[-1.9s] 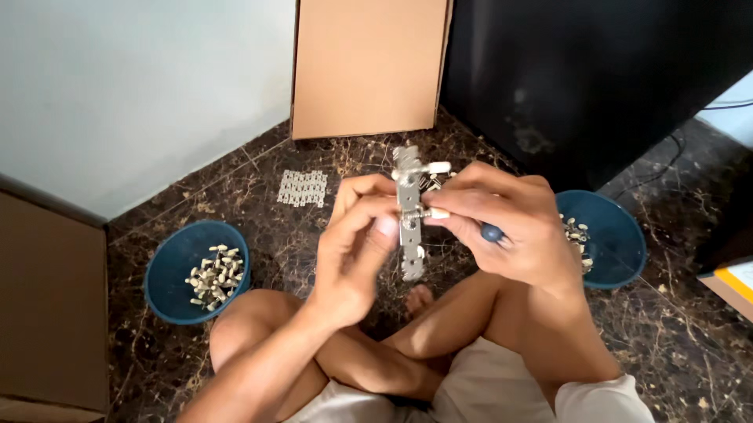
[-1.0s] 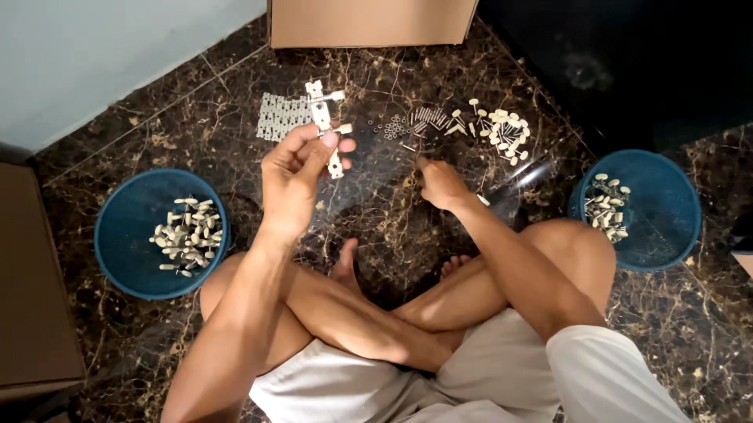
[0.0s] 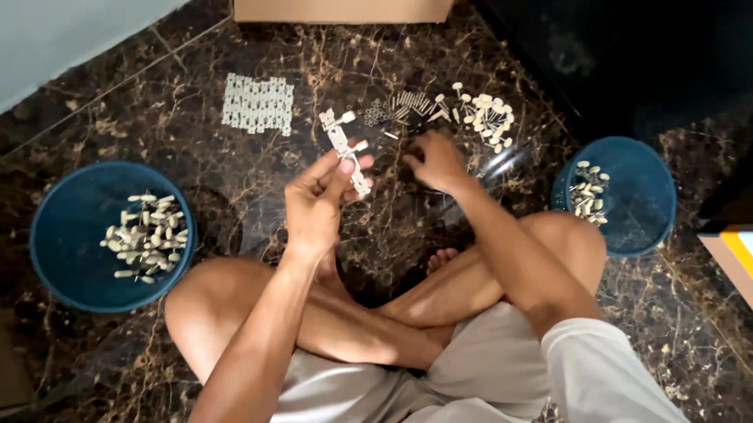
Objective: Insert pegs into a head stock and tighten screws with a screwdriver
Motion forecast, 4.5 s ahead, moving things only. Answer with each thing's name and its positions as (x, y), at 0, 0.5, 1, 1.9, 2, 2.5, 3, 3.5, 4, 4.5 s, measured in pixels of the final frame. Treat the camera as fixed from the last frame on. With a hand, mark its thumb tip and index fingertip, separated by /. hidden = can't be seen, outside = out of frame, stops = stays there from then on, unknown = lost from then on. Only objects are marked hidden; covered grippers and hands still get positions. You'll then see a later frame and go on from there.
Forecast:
metal tuner plate with pegs: (346, 153) (359, 151) (359, 148) (363, 144) (389, 146) (525, 222) (511, 217) (499, 214) (484, 228) (515, 253)
tuning peg with cream knob: hidden hidden hidden (456, 110) (483, 107) (585, 284) (543, 275) (532, 269) (524, 284) (547, 318)
left hand: (350, 162)/(349, 141) (361, 165)/(366, 142) (361, 165)/(365, 135) (371, 185)/(371, 133) (399, 199)/(401, 132) (515, 315)/(523, 221) (503, 306)/(511, 211) (497, 304)/(506, 210) (485, 307)/(486, 222) (481, 326)/(503, 251)
right hand: (405, 162)/(412, 154) (486, 132)/(483, 126) (473, 138)/(474, 131) (466, 110)/(462, 90) (489, 112)/(493, 89) (570, 286)/(615, 266) (515, 288)/(572, 262) (512, 268)/(567, 266) (507, 288)/(584, 232) (526, 321)/(544, 185)

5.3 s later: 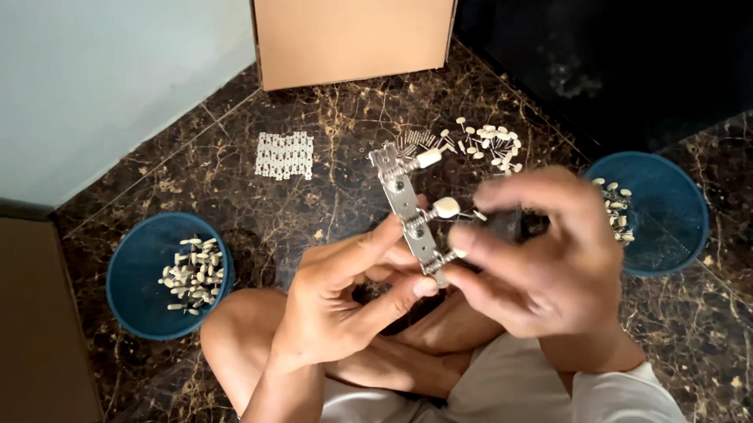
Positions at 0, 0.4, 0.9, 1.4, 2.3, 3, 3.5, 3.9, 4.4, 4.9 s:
metal tuner plate with pegs: (409, 216) (400, 222) (413, 219) (345, 264) (357, 276) (324, 253) (332, 258) (339, 259) (348, 260) (331, 273)
tuning peg with cream knob: (447, 257) (426, 268) hidden hidden hidden (362, 301) (369, 296) (374, 294) (382, 296) (380, 305)
left hand: (425, 290)/(396, 220) (423, 275)/(399, 225) (444, 287)/(377, 208) (277, 230)/(333, 202) (300, 227)/(375, 212) (258, 198)/(319, 190) (276, 193)/(327, 192) (304, 194)/(335, 199) (319, 201)/(352, 207) (298, 197)/(334, 215)
right hand: (444, 264)/(459, 236) (434, 277)/(427, 259) (447, 279)/(440, 262) (378, 317)/(374, 290) (395, 350)/(399, 282) (368, 312)/(362, 282) (368, 308)/(370, 281) (370, 313)/(384, 282) (375, 299)/(394, 281) (375, 327)/(373, 286)

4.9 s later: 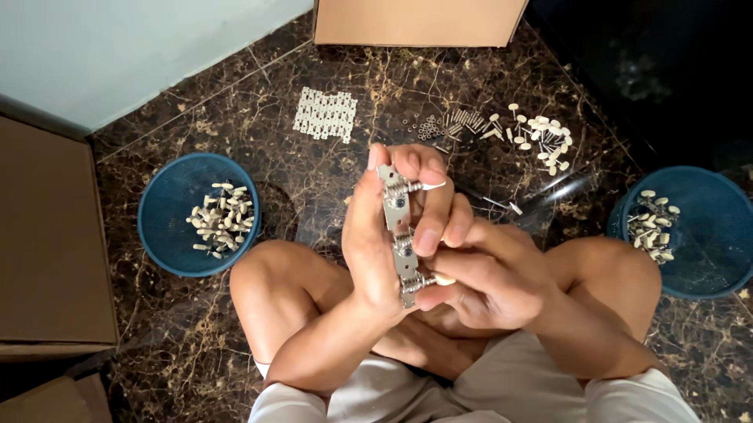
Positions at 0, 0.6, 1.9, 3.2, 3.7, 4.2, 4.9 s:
metal tuner plate with pegs: (400, 237) (406, 224) (404, 240) (404, 230) (402, 242) (412, 223) (407, 210)
tuning peg with cream knob: (432, 280) (431, 269) (431, 275) (434, 264) (430, 279) (435, 265) (428, 252)
left hand: (376, 153)/(415, 177) (387, 148)/(422, 161) (380, 163)/(422, 179) (350, 191)/(395, 177) (386, 173)/(420, 186) (390, 150)/(439, 148) (394, 145)/(434, 128)
right hand: (423, 301)/(428, 259) (420, 284)/(432, 254) (424, 296)/(430, 254) (449, 264)/(428, 246) (437, 284)/(434, 263) (428, 276)/(437, 252) (425, 256)/(429, 236)

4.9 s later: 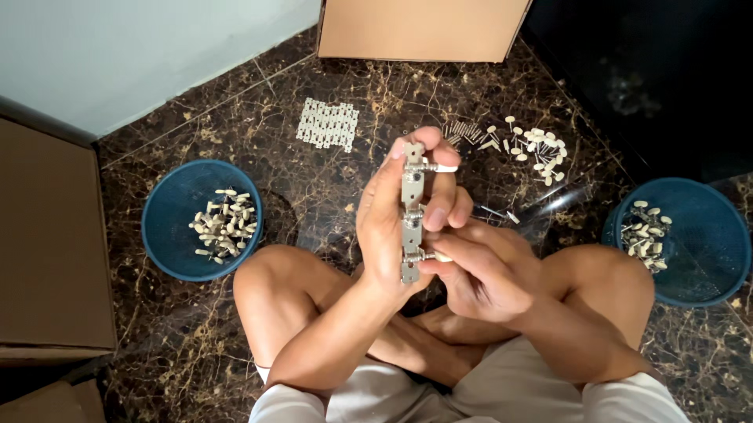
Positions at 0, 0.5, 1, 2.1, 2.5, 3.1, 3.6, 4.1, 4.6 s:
metal tuner plate with pegs: (412, 214) (413, 213) (407, 211) (386, 191) (384, 172) (405, 201) (415, 197) (443, 195) (490, 207)
tuning peg with cream knob: (432, 255) (431, 251) (432, 251) (410, 226) (403, 192) (411, 215) (426, 215) (457, 223) (526, 260)
left hand: (400, 152)/(438, 136) (367, 151)/(428, 143) (371, 141)/(423, 121) (361, 121)/(400, 117) (370, 121)/(390, 118) (394, 173)/(415, 173) (410, 178)/(423, 171) (440, 205)/(447, 158) (491, 243)/(475, 159)
right hand: (429, 258)/(433, 239) (444, 239)/(441, 273) (435, 259)/(444, 235) (488, 233)/(492, 233) (480, 156)/(478, 152) (497, 151)/(502, 141) (493, 154)/(499, 152) (497, 146)/(503, 139) (550, 232)/(553, 213)

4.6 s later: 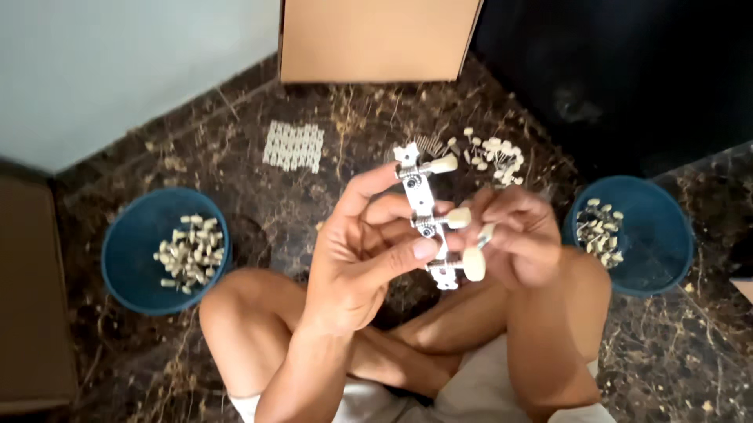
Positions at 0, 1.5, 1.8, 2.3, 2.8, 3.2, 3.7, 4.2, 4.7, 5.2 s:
metal tuner plate with pegs: (426, 216) (379, 215) (371, 213) (322, 188) (312, 174) (320, 173) (321, 178) (327, 182) (330, 184) (336, 185)
tuning peg with cream knob: (462, 264) (418, 245) (409, 242) (364, 213) (351, 194) (357, 193) (358, 199) (363, 203) (367, 204) (371, 206)
left hand: (429, 251)/(409, 172) (391, 238)/(355, 180) (383, 236)/(346, 179) (338, 215)/(292, 165) (326, 194)/(279, 154) (332, 193)/(290, 154) (331, 196)/(290, 158) (337, 201)/(297, 161) (341, 202)/(302, 163) (346, 203)/(308, 164)
right hand: (492, 235)/(491, 217) (419, 258)/(419, 248) (409, 259)/(413, 256) (456, 173)/(454, 175) (396, 174)/(387, 164) (395, 179)/(392, 170) (381, 226)/(385, 220) (398, 212)/(399, 213) (398, 216)/(395, 219) (396, 217)/(393, 217)

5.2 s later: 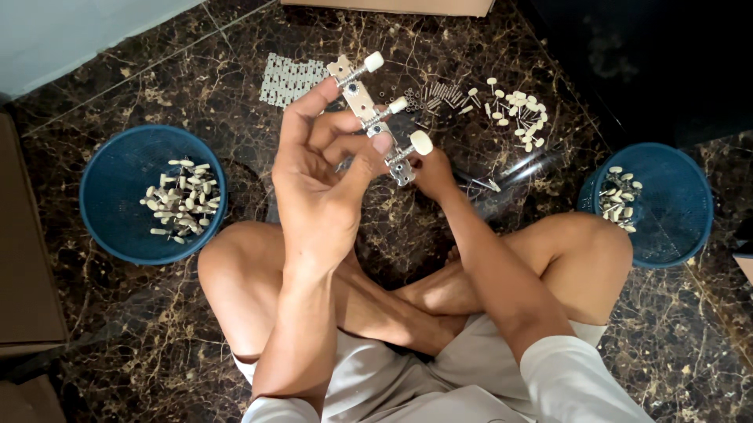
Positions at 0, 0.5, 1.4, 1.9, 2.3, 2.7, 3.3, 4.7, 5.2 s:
metal tuner plate with pegs: (371, 120) (380, 126) (437, 157) (443, 164) (443, 165) (443, 162) (445, 163) (443, 159) (427, 145)
tuning peg with cream knob: (412, 148) (420, 155) (476, 190) (487, 202) (488, 204) (486, 196) (488, 193) (488, 194) (469, 177)
left hand: (382, 143)/(338, 91) (393, 151)/(350, 92) (448, 187)/(405, 124) (456, 197)/(411, 128) (456, 202)/(410, 130) (456, 197)/(411, 133) (459, 197)/(409, 136) (455, 191)/(413, 125) (439, 171)/(395, 112)
right hand: (407, 167)/(403, 168) (407, 151)/(404, 140) (455, 216)/(473, 207) (455, 231)/(482, 215) (469, 231)/(484, 220) (467, 220)/(480, 216) (467, 222)/(480, 214) (467, 229)/(485, 209) (460, 132)/(454, 127)

